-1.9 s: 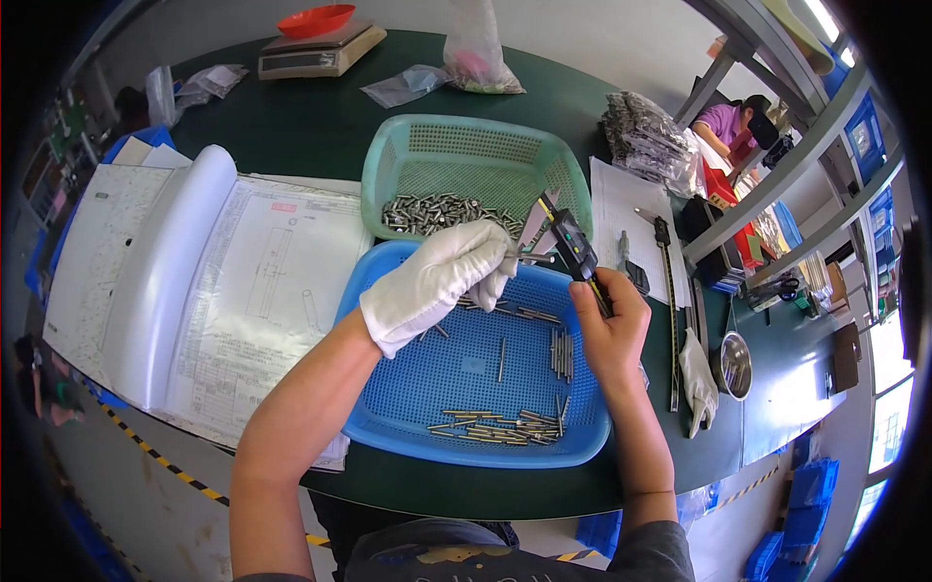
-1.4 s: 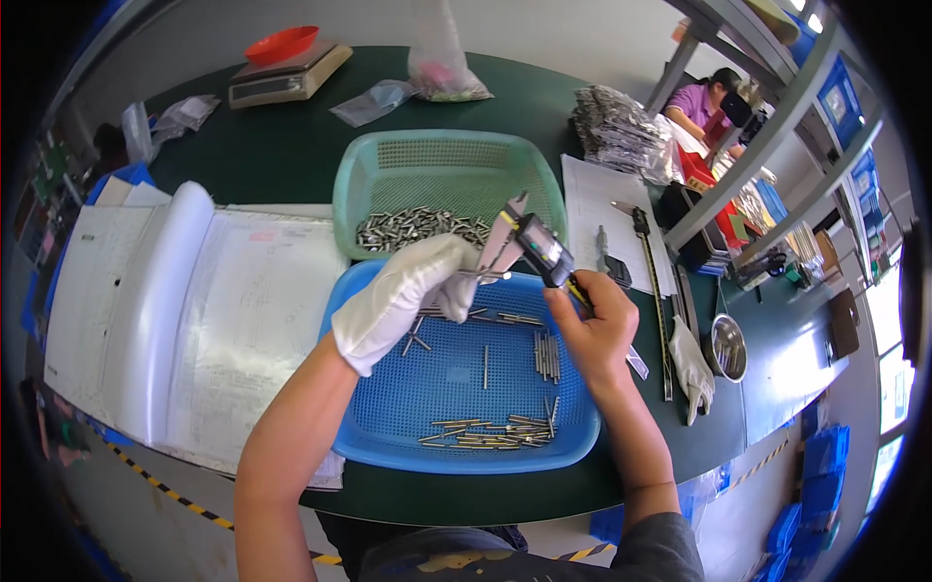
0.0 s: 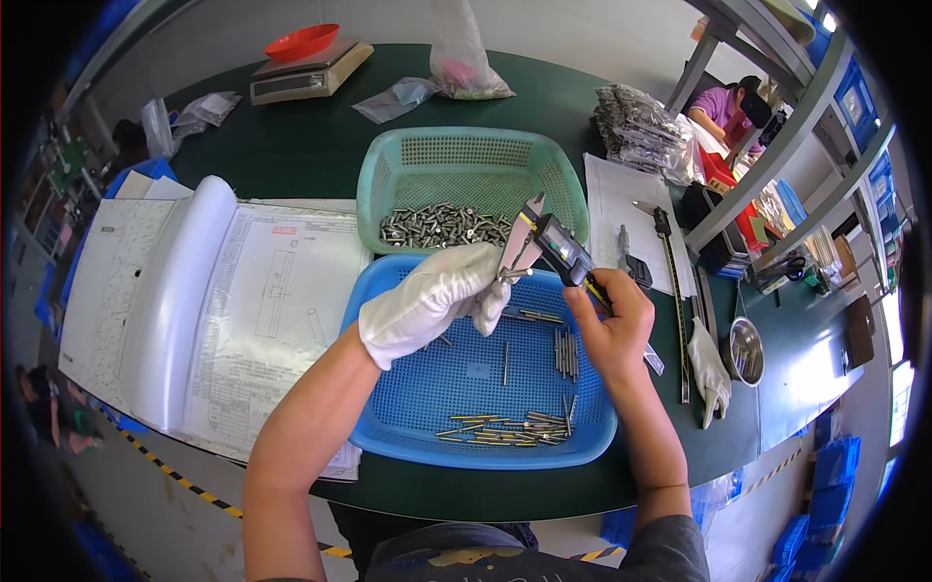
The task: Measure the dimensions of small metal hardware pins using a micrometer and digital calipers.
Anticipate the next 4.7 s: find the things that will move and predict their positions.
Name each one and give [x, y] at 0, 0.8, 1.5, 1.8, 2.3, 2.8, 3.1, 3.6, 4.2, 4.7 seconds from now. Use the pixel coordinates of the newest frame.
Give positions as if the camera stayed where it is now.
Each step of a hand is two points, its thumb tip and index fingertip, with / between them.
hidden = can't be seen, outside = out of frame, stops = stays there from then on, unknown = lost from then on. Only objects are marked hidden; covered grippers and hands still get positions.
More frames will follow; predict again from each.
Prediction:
digital caliper: [577, 269] [680, 249] [686, 265] [665, 264] stops
small grey digital micrometer: [635, 266] [635, 266] [635, 266] [635, 266] [641, 269] [621, 265] [627, 266] [592, 277] [620, 249] [638, 269]
steel pin: [515, 272] [489, 273] [511, 295] [521, 282] [511, 247] [507, 251] [516, 268] [531, 300] [483, 289] [482, 287]
left hand: [499, 255]/[503, 288] [487, 284]/[497, 280] [491, 301]/[504, 288] [506, 279]/[509, 267] [492, 225]/[500, 229] [481, 232]/[492, 235] [497, 248]/[501, 251] [510, 267]/[522, 279] [477, 247]/[484, 272] [475, 246]/[485, 268]
right hand: [570, 289]/[592, 279] [590, 261]/[608, 251] [657, 277]/[663, 273] [661, 281]/[664, 279] [642, 289]/[652, 271] [632, 270]/[643, 259] [634, 254]/[645, 262] [623, 242]/[561, 244] [653, 212]/[578, 215] [619, 248]/[623, 267]

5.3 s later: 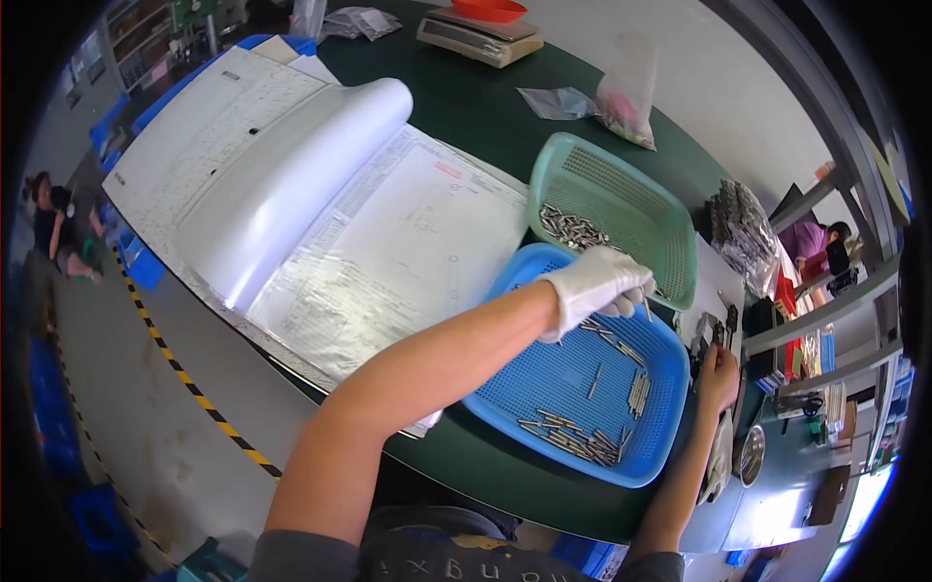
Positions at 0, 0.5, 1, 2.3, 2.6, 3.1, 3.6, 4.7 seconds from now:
steel pin: [647, 308] [658, 314] [656, 320] [635, 363] [636, 363] [637, 370] [643, 380] [630, 373]
left hand: [650, 271]/[646, 291] [662, 282]/[658, 299] [662, 285]/[657, 305] [653, 331]/[635, 346] [655, 331]/[633, 346] [658, 337]/[636, 352] [658, 344]/[645, 363] [648, 339]/[631, 356]
right hand: [714, 346]/[715, 350] [686, 389]/[699, 385] [684, 376]/[696, 378] [760, 337]/[701, 324] [752, 332]/[699, 325] [756, 340]/[697, 326] [761, 341]/[705, 331] [751, 327]/[691, 324]

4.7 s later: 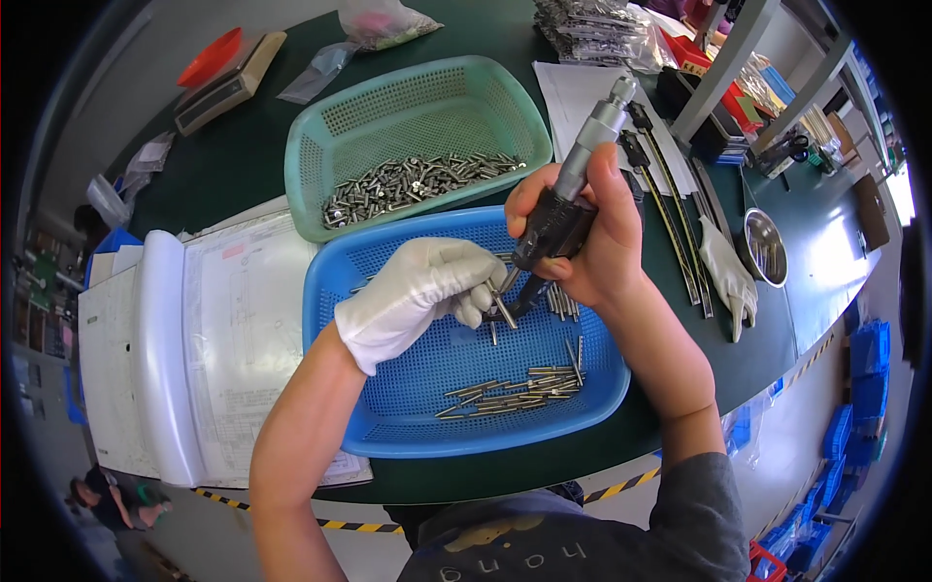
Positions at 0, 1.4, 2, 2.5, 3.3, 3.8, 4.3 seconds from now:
large black digital micrometer: [558, 226] [553, 230] [574, 220] [584, 209] [555, 214] [549, 210] [552, 217]
steel pin: [502, 307] [501, 313] [522, 314] [524, 314] [509, 301] [504, 298] [509, 304]
left hand: [489, 260]/[498, 282] [488, 265]/[493, 288] [513, 262]/[522, 278] [518, 256]/[526, 277] [482, 251]/[492, 277] [487, 246]/[478, 285] [492, 259]/[483, 297]
right hand: [621, 141]/[524, 205] [619, 134]/[525, 202] [624, 149]/[557, 190] [635, 135]/[571, 177] [604, 134]/[520, 194] [604, 127]/[514, 189] [598, 135]/[515, 189]

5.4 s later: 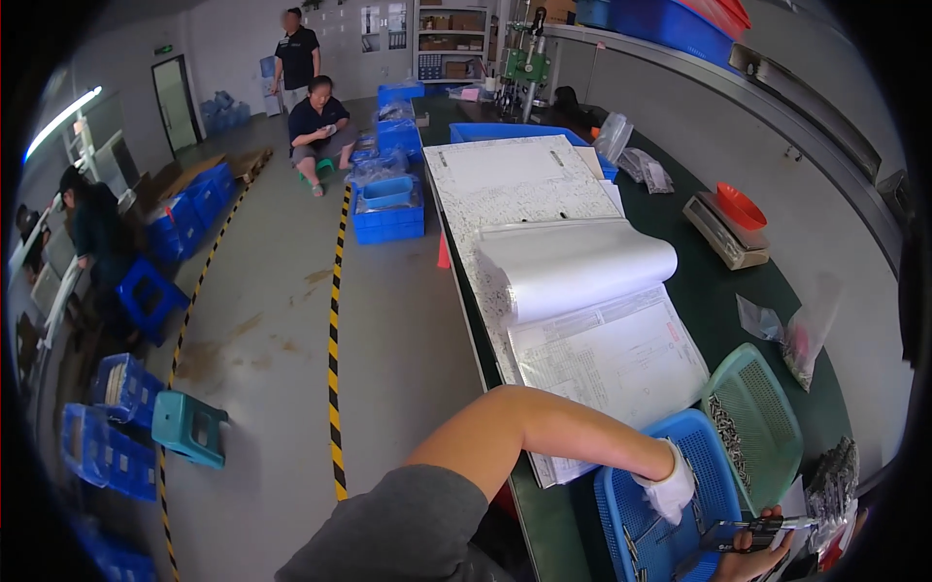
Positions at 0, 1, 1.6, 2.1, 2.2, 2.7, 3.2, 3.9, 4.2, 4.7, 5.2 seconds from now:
steel pin: hidden [725, 472] [704, 492] [719, 486] [721, 480] [714, 511] [695, 538] [686, 546] [685, 551] [684, 541] [688, 544]
left hand: [656, 523]/[646, 520] [736, 477]/[721, 490] [715, 468]/[707, 487] [717, 468]/[716, 477] [717, 469]/[718, 476] [713, 494]/[713, 503] [703, 519]/[704, 523] [696, 523]/[697, 531] [697, 526]/[695, 534] [706, 520]/[687, 528] [711, 522]/[692, 530]
right hand: [795, 528]/[772, 512] [790, 528]/[763, 508] [791, 527]/[761, 506] [790, 528]/[759, 508] [791, 530]/[759, 509] [793, 529]/[763, 509] [787, 526]/[757, 514] [787, 520]/[749, 513] [789, 523]/[746, 515] [788, 516]/[743, 509] [788, 516]/[748, 507]

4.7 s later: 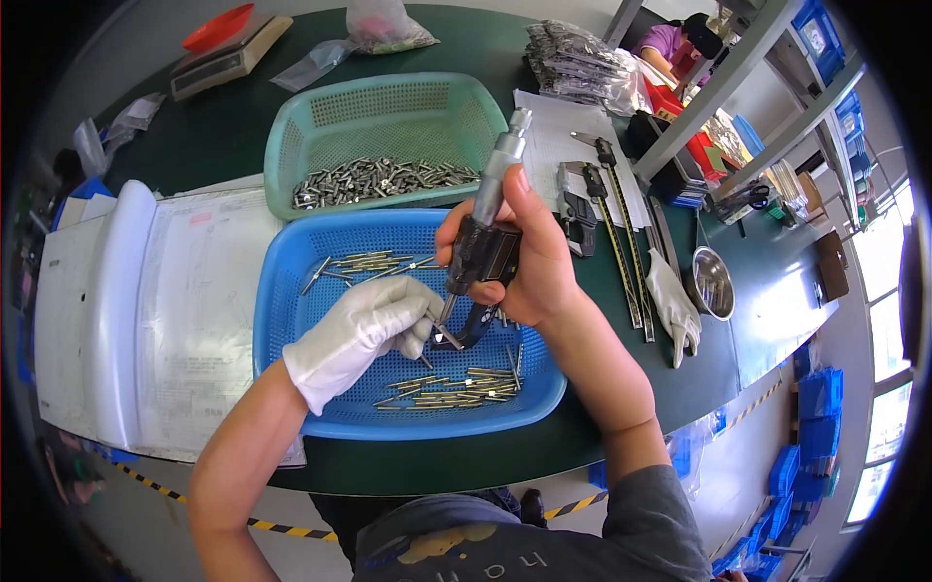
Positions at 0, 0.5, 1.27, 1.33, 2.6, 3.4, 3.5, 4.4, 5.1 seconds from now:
large black digital micrometer: [484, 250] [486, 247] [448, 243] [452, 244] [429, 204] [421, 211] [428, 206] [414, 209] [418, 170]
steel pin: [447, 335] [453, 334] [415, 335] [413, 327] hidden hidden hidden hidden hidden
left hand: [429, 298]/[433, 315] [434, 296]/[439, 314] [410, 302]/[408, 315] [410, 303]/[408, 313] unknown
right hand: [526, 164]/[448, 236] [530, 159]/[453, 225] [484, 159]/[413, 240] [492, 154]/[414, 235] [454, 155]/[426, 193] [437, 179]/[402, 176] [447, 170]/[411, 163] [437, 177]/[405, 175] [430, 238]/[421, 195]

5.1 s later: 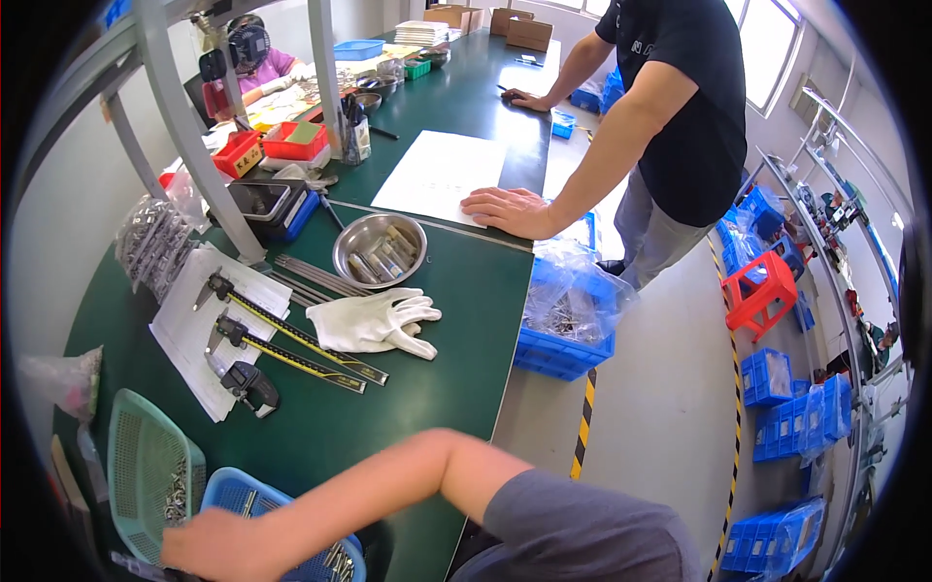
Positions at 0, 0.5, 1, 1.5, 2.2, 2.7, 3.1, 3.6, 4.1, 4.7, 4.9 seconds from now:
large black digital micrometer: [163, 573] [172, 567] [180, 574] [184, 568] hidden hidden hidden hidden hidden hidden hidden
left hand: outside/[200, 568] outside/[204, 568] outside/[213, 570] outside/[218, 570] outside/[233, 564] [241, 579]/[216, 577] [247, 573]/[230, 564] outside/[240, 581] outside/[230, 569] outside/[224, 562] outside/[224, 562]
right hand: outside/[180, 565] [458, 69]/[494, 47] [498, 48]/[520, 46] [520, 57]/[538, 41] [506, 68]/[510, 62] [279, 204]/[287, 197] [228, 570]/[231, 553] [388, 90]/[388, 70] [542, 76]/[546, 45] [549, 76]/[546, 44] [550, 79]/[542, 44]

